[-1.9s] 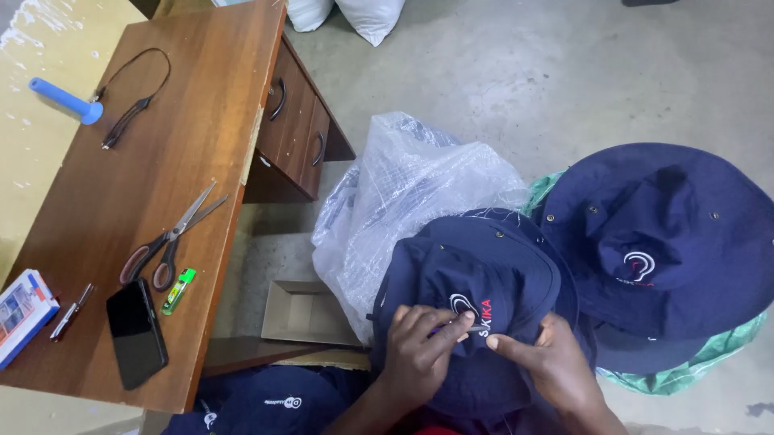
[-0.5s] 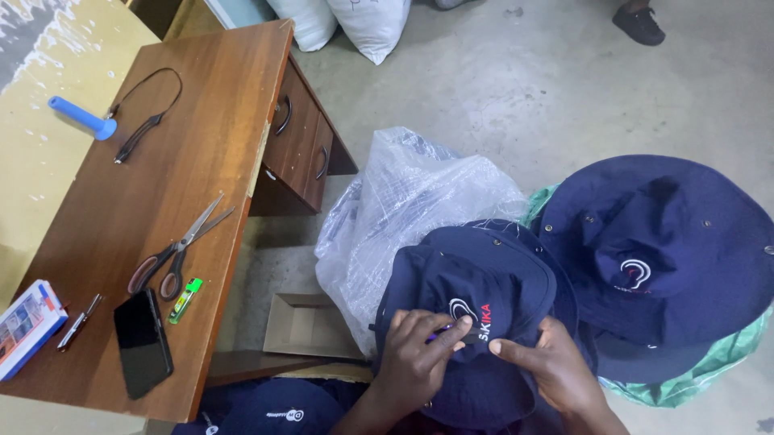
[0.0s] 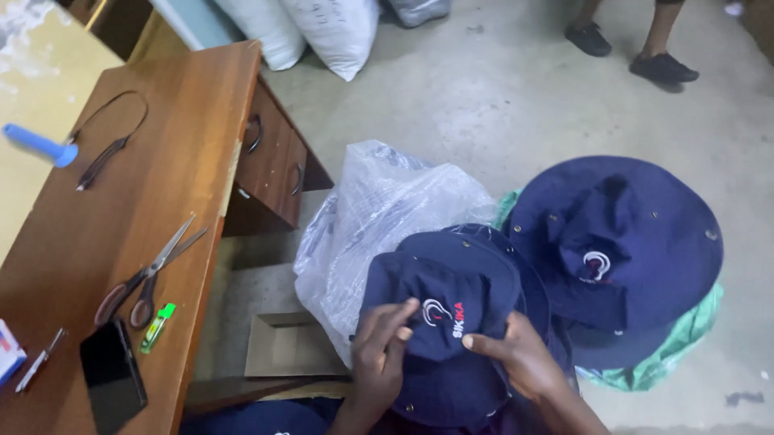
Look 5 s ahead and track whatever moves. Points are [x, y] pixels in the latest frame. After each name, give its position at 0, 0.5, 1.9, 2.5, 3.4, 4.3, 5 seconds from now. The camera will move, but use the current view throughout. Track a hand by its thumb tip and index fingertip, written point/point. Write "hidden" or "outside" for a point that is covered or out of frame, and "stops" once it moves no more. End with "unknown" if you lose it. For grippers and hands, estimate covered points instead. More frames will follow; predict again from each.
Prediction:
purple thread snips: hidden hidden [417, 374] [407, 359] [405, 353] [405, 354] [422, 323]
right hand: [461, 340]/[460, 304] [454, 365]/[451, 320] [454, 347]/[446, 342] [449, 337]/[434, 333] [446, 345]/[423, 344] [451, 343]/[430, 335] [552, 233]/[579, 201]

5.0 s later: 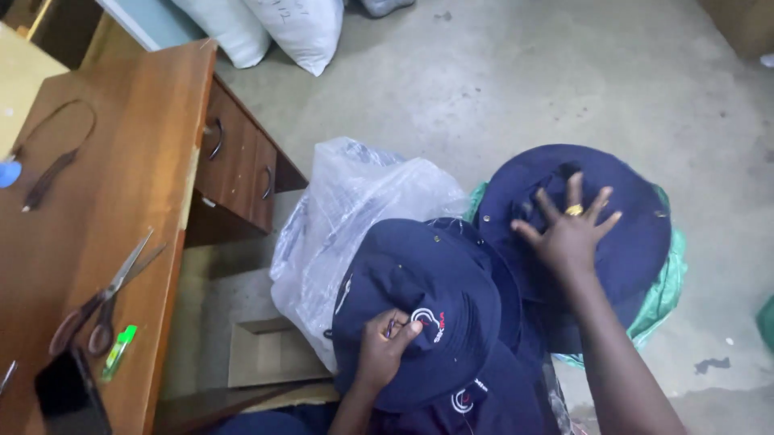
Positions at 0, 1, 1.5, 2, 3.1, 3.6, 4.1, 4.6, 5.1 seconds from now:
navy bucket hat with embroidered logos: [417, 312] [416, 307] [416, 307] [416, 307] [416, 307] [416, 307] [416, 307] [416, 307] [419, 296]
purple thread snips: [394, 329] hidden hidden [448, 157] hidden hidden [515, 262] [476, 289] [430, 320]
green woven sack: [629, 308] [629, 308] [600, 238] [607, 189] [616, 200] [602, 240] [587, 211] [572, 178] [569, 192]
navy bucket hat with embroidered logos: [572, 230] [582, 245] [584, 228] [568, 237] [571, 218] [576, 230] [562, 210] [546, 198] [538, 189]
left hand: [418, 324]/[403, 337] [460, 244]/[455, 259] [499, 204]/[497, 209] [462, 152]/[466, 152] [545, 261]/[571, 263] [504, 242]/[512, 246] [518, 262]/[521, 267] [513, 245]/[527, 244] [455, 318]/[429, 287]
right hand: [517, 227]/[541, 192] [534, 250]/[559, 226] [531, 248]/[554, 221] [512, 204]/[531, 182] [693, 288]/[696, 310] [541, 329]/[562, 338] [520, 245]/[544, 193] [493, 222]/[514, 183] [551, 273]/[542, 273]

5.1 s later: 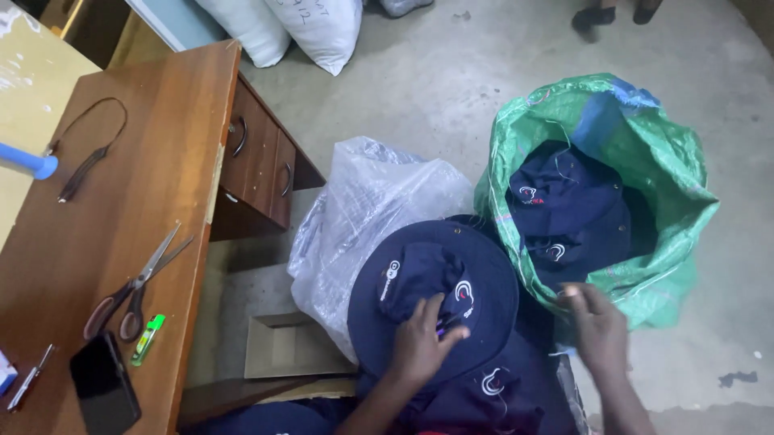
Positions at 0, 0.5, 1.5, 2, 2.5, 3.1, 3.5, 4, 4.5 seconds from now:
navy bucket hat with embroidered logos: [431, 302] [434, 313] [421, 263] [445, 305] [449, 318] [468, 312] [470, 312] [467, 313] [465, 318]
purple thread snips: [443, 330] [426, 371] [336, 286] [383, 313] [429, 312] [436, 350] [446, 356] [447, 356] [438, 358]
green woven sack: [595, 208] [584, 224] stops
left hand: [468, 330]/[443, 296] [438, 351]/[426, 365] [341, 272]/[343, 273] [403, 310]/[407, 294] [432, 323]/[422, 289] [447, 358]/[434, 338] [451, 364]/[444, 347] [449, 364]/[443, 349] [440, 366]/[433, 347]
right hand: [571, 290]/[561, 289] [523, 296]/[455, 298] [466, 187]/[392, 205] [475, 224]/[425, 222] [465, 355]/[459, 342] [480, 344]/[466, 327] [477, 362]/[470, 326] [478, 359]/[472, 326] [493, 380]/[489, 350]

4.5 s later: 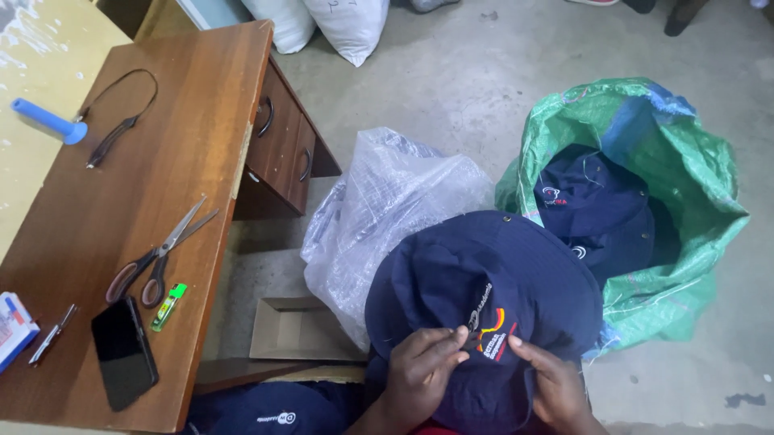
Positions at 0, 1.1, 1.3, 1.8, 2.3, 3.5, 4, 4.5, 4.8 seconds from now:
purple thread snips: [467, 341] [474, 346] [473, 346] [474, 348] [470, 347] [463, 347] [462, 346] [449, 336] [442, 332]
left hand: [467, 349]/[464, 329] [472, 353]/[469, 332] [472, 353]/[467, 334] [472, 355]/[470, 334] [469, 351]/[468, 336] [472, 354]/[456, 330] [467, 348]/[455, 328] [458, 343]/[452, 322] [438, 341]/[461, 329]
right hand: [514, 369]/[511, 340] [520, 339]/[504, 326] [518, 342]/[502, 328] [516, 349]/[506, 337] [516, 345]/[505, 336] [489, 367]/[496, 334] [497, 342]/[489, 321] [500, 354]/[500, 315] [497, 349]/[495, 316]

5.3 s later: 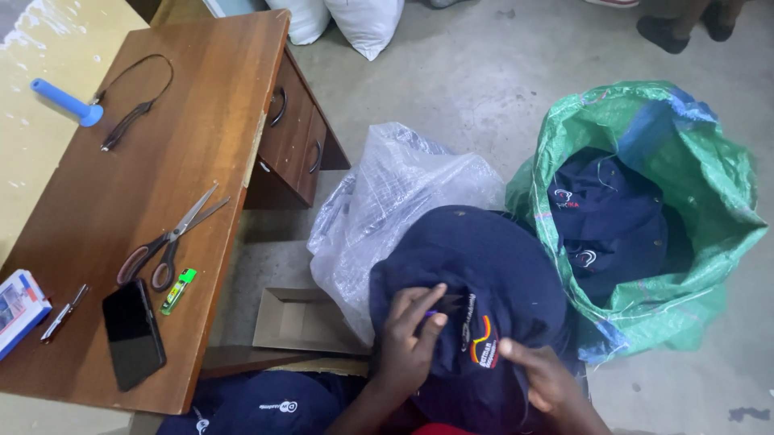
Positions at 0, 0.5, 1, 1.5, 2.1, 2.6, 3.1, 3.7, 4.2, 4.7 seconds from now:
navy bucket hat with embroidered logos: [467, 312] [472, 320] [475, 320] stops
purple thread snips: [435, 313] [445, 321] [445, 340] [448, 340] [453, 340] [457, 340] [459, 344] stops
left hand: [437, 312]/[441, 285] [462, 336]/[472, 315] [456, 355]/[470, 339] [458, 358]/[473, 346] [464, 353]/[472, 345] [470, 353]/[479, 345] [464, 347]/[479, 344] [469, 353]/[476, 341] [468, 349]/[472, 338] [468, 347]/[472, 338]
right hand: [499, 345]/[485, 325] [498, 340]/[475, 323] [505, 368]/[502, 333] [508, 330]/[489, 329] [510, 335]/[491, 333] [500, 335]/[490, 324] [504, 330]/[495, 317] [501, 334]/[496, 309] [498, 337]/[493, 311] [497, 341]/[496, 309]

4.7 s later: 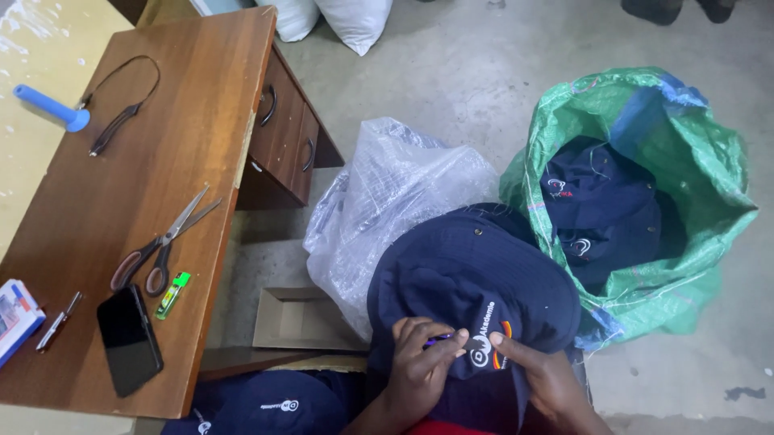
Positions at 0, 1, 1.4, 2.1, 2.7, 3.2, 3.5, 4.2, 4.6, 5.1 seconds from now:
purple thread snips: [449, 341] [450, 340] [451, 343] [451, 343] [448, 342] [447, 341] [448, 341] [441, 340] [416, 358] [386, 378]
left hand: [461, 341]/[465, 332] [458, 345]/[465, 331] [463, 350]/[467, 335] [463, 351]/[467, 336] [459, 340]/[463, 338] [458, 341]/[464, 336] [460, 342]/[466, 335] [454, 338]/[465, 337] [415, 341]/[432, 329] [405, 304]/[393, 269]
right hand: [490, 335]/[488, 302] [493, 333]/[489, 308] [493, 334]/[488, 311] [491, 338]/[484, 313] [487, 342]/[479, 318] [491, 340]/[481, 326] [497, 363]/[486, 337] [488, 341]/[480, 317] [483, 334]/[472, 325] [485, 343]/[475, 318]

